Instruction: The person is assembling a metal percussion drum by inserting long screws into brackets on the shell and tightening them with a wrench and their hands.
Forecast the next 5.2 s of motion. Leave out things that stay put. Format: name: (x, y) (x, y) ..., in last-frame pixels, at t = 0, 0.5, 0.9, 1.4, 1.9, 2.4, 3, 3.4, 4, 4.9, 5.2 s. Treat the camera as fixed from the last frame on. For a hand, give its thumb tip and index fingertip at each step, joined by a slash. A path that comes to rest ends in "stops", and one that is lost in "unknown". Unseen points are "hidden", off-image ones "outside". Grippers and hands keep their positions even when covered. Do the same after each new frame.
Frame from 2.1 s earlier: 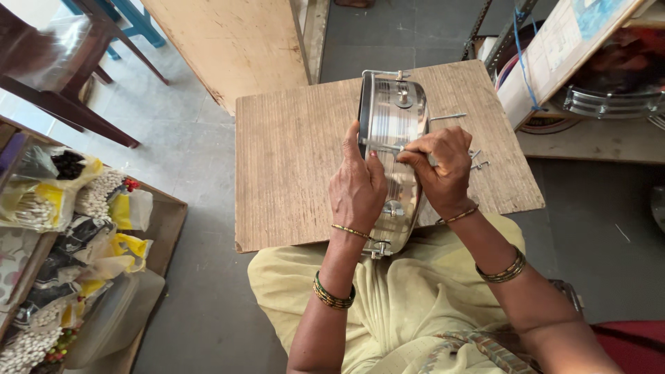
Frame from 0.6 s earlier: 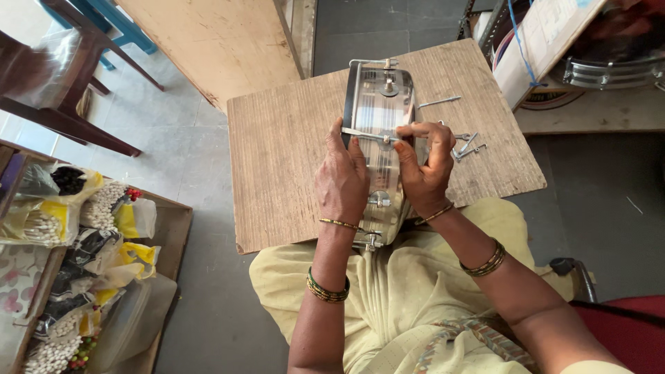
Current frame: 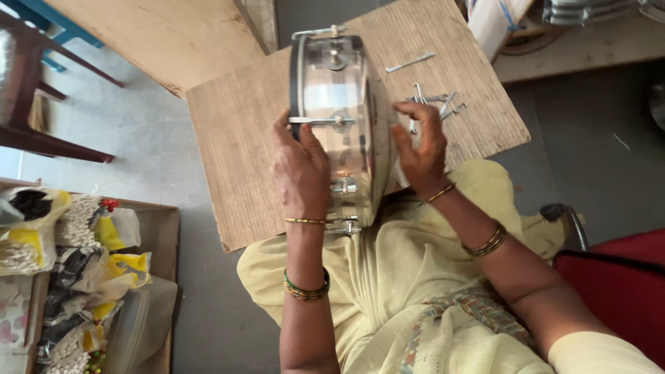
small metal nut: hidden (427, 131) (425, 124) (415, 98) (363, 115) (357, 113) (355, 119) stops
right hand: (396, 125)/(404, 110) (431, 134)/(430, 129) (428, 132)/(428, 132) (424, 104)/(421, 95) (364, 117)/(361, 106) (358, 117)/(357, 107) (355, 114)/(360, 111) (350, 128)/(358, 116) (344, 131)/(358, 118) stops

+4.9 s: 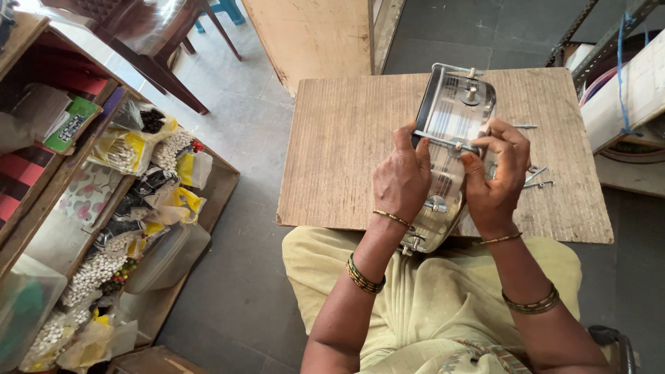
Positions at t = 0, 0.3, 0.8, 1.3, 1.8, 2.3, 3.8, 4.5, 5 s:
right hand: (463, 150)/(476, 145) (460, 152)/(477, 146) (464, 153)/(477, 144) (469, 149)/(476, 147) (469, 149)/(478, 143) (467, 150)/(478, 146) (502, 162)/(480, 139) (460, 152)/(472, 143) (466, 144)/(471, 143)

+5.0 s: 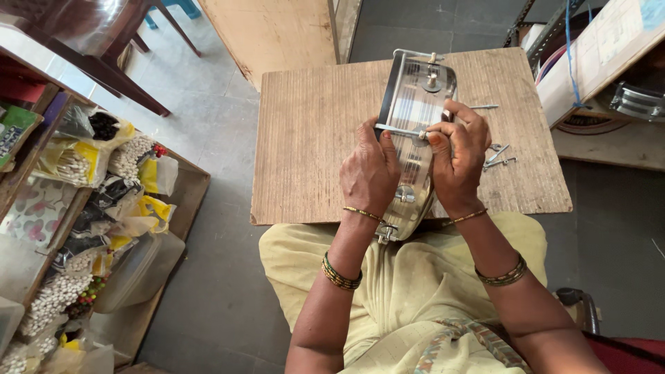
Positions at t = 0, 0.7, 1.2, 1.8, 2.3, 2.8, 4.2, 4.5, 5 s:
right hand: (428, 132)/(433, 130) (429, 136)/(432, 132) (422, 139)/(434, 132) (427, 137)/(434, 134) (428, 136)/(435, 132) (415, 140)/(429, 135) (417, 136)/(429, 133) (416, 136)/(426, 132) (412, 135)/(422, 130)

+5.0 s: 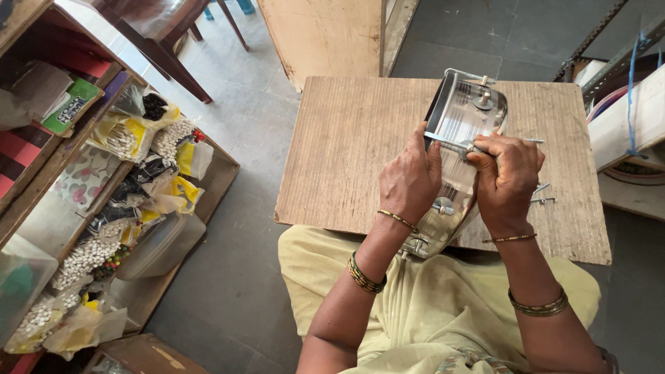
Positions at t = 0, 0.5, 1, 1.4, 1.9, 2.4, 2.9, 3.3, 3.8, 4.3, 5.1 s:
steel drum: (458, 164) (459, 162) (462, 159) (458, 161) (457, 156) (463, 151) (463, 148) (448, 154) (441, 159) (441, 159) (452, 160)
long hooked screw: (449, 141) (455, 138) (454, 134) (450, 133) (454, 133) (462, 134) (458, 132) (437, 130) (432, 133) (436, 132) (447, 135)
small metal nut: (472, 149) (480, 147) (481, 142) (474, 142) (482, 142) (489, 145) (485, 139) (464, 134) (458, 137) (461, 135) (473, 138)
left hand: (436, 146)/(423, 123) (442, 143)/(425, 126) (440, 138)/(428, 116) (436, 138)/(422, 115) (392, 178)/(394, 160) (407, 188)/(407, 177) (429, 171)/(421, 154) (418, 172)/(410, 151) (413, 175)/(409, 160) (431, 135)/(400, 115) (443, 141)/(413, 116)
right hand: (467, 151)/(478, 147) (471, 160)/(486, 148) (448, 201)/(457, 198) (444, 199)/(453, 195) (444, 200)/(456, 199) (447, 203)/(459, 199) (451, 197)/(459, 194) (446, 197)/(452, 191) (441, 195)/(445, 192) (466, 190)/(468, 178) (468, 138)/(476, 136)

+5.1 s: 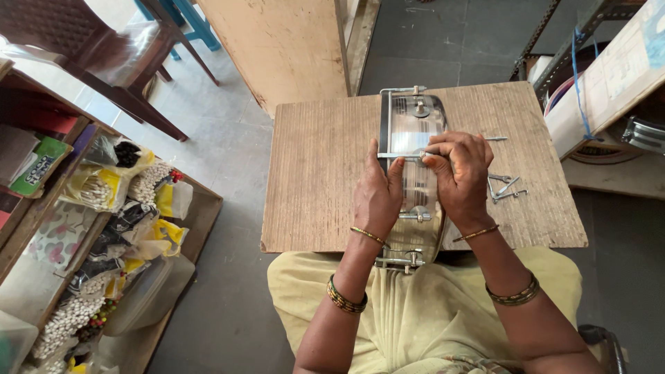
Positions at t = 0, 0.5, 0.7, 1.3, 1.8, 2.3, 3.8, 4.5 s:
steel drum: (412, 179) (413, 184) (410, 184) (417, 193) (406, 230) (388, 227) (394, 189) (399, 186)
long hooked screw: (403, 156) (405, 157) (404, 158) (400, 191) (392, 166) (370, 172) (360, 161) (373, 148)
long hooked screw: (478, 185) (478, 185) (478, 185) (478, 185) (478, 185) (478, 185) (478, 185) (469, 196)
left hand: (400, 161)/(370, 140) (400, 164)/(370, 145) (399, 163)/(370, 143) (393, 199)/(375, 177) (385, 213)/(369, 195) (362, 217)/(356, 206) (349, 202)/(336, 188) (362, 194)/(346, 180)
right hand: (422, 157)/(429, 153) (479, 120)/(477, 114) (422, 94)/(422, 94) (475, 160)/(469, 155) (466, 195)/(451, 197) (432, 200)/(414, 199) (496, 213)/(496, 206) (473, 216)/(470, 215)

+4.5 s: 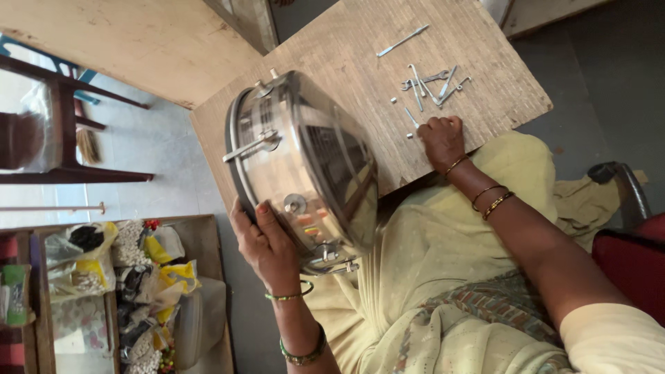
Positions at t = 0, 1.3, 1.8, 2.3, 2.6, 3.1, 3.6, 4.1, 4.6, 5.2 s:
steel drum: (301, 171) (304, 166) (303, 196) (296, 197) (296, 199) (290, 191) (303, 166) (305, 151) (305, 153) (295, 167)
long hooked screw: (250, 148) (247, 100) (244, 108) (240, 117) (237, 122) (242, 119) (253, 96) (257, 102) (260, 96) (253, 102)
long hooked screw: (412, 118) (326, 130) (267, 163) (284, 158) (289, 161) (273, 169) (287, 144) (276, 160) (284, 157) (287, 152)
small metal nut: (427, 133) (427, 133) (427, 133) (427, 133) (427, 133) (427, 133) (427, 133) (427, 133) (425, 122) (315, 142)
left hand: (261, 204)/(244, 194) (290, 191)/(264, 173) (287, 204)/(259, 182) (286, 203)/(254, 180) (286, 203)/(251, 179) (276, 201)/(229, 181) (281, 158)/(234, 137) (262, 169)/(230, 148) (267, 168)/(232, 146) (270, 169)/(228, 147)
right hand: (426, 136)/(422, 137) (309, 126)/(296, 113) (231, 173)/(216, 165) (252, 168)/(239, 158) (259, 173)/(251, 165) (285, 181)/(278, 166) (292, 157)/(282, 142) (440, 118)/(439, 112) (422, 125)/(424, 119) (307, 156)/(301, 142)

